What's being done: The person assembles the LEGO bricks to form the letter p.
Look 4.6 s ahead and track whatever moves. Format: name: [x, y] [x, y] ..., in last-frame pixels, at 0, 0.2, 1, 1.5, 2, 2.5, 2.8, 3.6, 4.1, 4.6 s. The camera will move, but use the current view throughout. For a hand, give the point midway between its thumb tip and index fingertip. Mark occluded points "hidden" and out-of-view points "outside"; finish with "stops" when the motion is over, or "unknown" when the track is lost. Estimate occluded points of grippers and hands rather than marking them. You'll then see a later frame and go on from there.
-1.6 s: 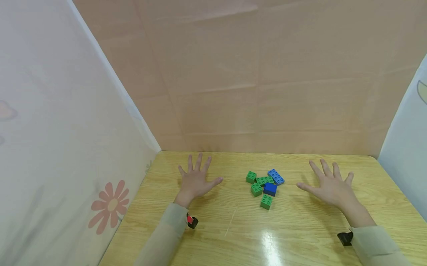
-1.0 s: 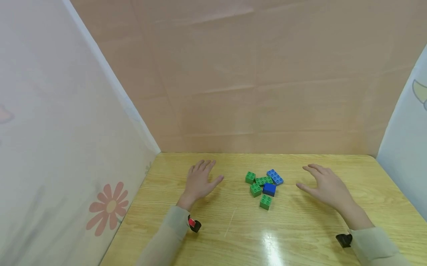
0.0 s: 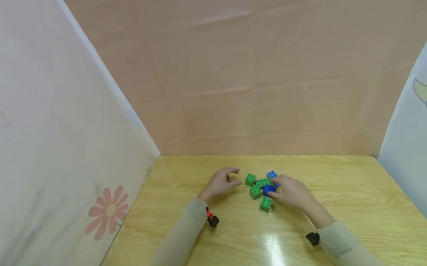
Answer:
green square LEGO brick: [250, 180] [250, 180] [250, 180] [250, 180] [247, 180] [246, 181] [245, 183] [244, 192] [249, 201] [254, 210]
dark blue square LEGO brick: [269, 191] [269, 191] [269, 191] [270, 190] [271, 188] [273, 188] [276, 188] [283, 190] [286, 194] [280, 198]
left hand: [244, 178] [248, 179] [255, 181] [254, 182] [251, 181] [250, 183] [249, 185] [247, 196] [253, 205] [258, 214]
right hand: [274, 190] [272, 191] [271, 193] [271, 192] [273, 192] [276, 189] [279, 189] [288, 193] [291, 196] [287, 201]

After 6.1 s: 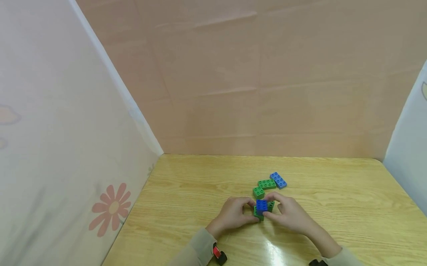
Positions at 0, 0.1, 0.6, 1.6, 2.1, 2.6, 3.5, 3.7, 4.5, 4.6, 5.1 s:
right hand: [267, 210] [266, 210] [265, 212] [264, 212] [265, 212] [264, 212] [270, 199] [272, 196] [273, 188] stops

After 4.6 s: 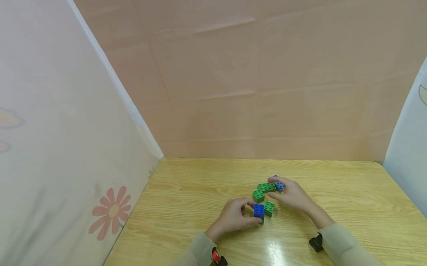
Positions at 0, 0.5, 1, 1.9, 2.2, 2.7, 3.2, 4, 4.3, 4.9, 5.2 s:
long flat green LEGO plate: [267, 188] [267, 188] [267, 188] [267, 188] [266, 186] [268, 186] [273, 186] [270, 194] [268, 197] [265, 203] [264, 206]
right hand: [272, 190] [271, 189] [271, 188] [269, 190] [269, 189] [272, 187] [275, 187] [273, 196] [271, 199] [267, 206] [266, 209]

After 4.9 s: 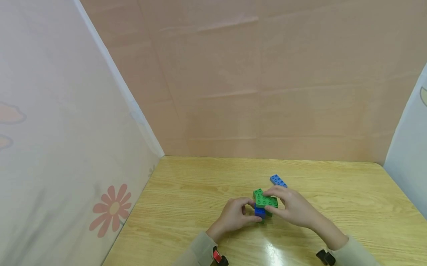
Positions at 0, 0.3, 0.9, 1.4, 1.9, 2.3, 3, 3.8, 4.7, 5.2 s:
green square LEGO brick: [269, 214] [269, 214] [269, 214] [269, 214] [269, 214] [269, 214] [269, 214] hidden hidden [272, 198]
right hand: [268, 205] [267, 208] [267, 210] [266, 211] [266, 211] [268, 209] [278, 207] [274, 208] [275, 211] [278, 203]

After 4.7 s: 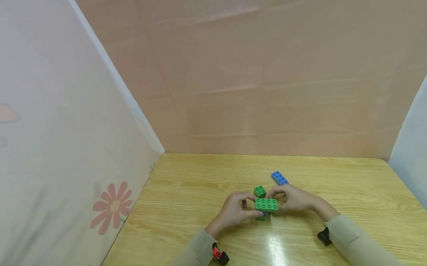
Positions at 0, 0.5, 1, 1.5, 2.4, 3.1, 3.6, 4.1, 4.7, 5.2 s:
green square LEGO brick: hidden [273, 197] [275, 190] [274, 187] [263, 196] [261, 199] stops
right hand: [276, 209] [279, 200] [281, 194] [279, 191] [268, 201] [265, 204] [265, 204] [265, 204] [272, 195] [274, 187]

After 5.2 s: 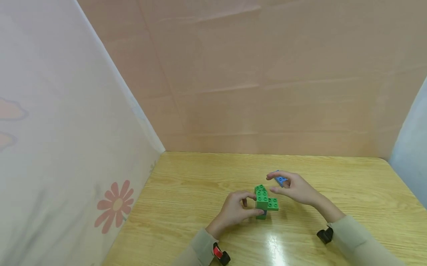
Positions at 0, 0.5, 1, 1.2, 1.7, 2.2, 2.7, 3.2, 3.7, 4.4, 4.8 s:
green square LEGO brick: [260, 189] [260, 189] [260, 189] [260, 189] [261, 188] [267, 183] [273, 182] [276, 188] [278, 197] [276, 202] [275, 200]
right hand: [274, 186] [269, 189] [265, 192] [265, 193] [265, 193] [270, 185] [276, 183] [279, 190] [282, 199] [281, 205] [281, 205]

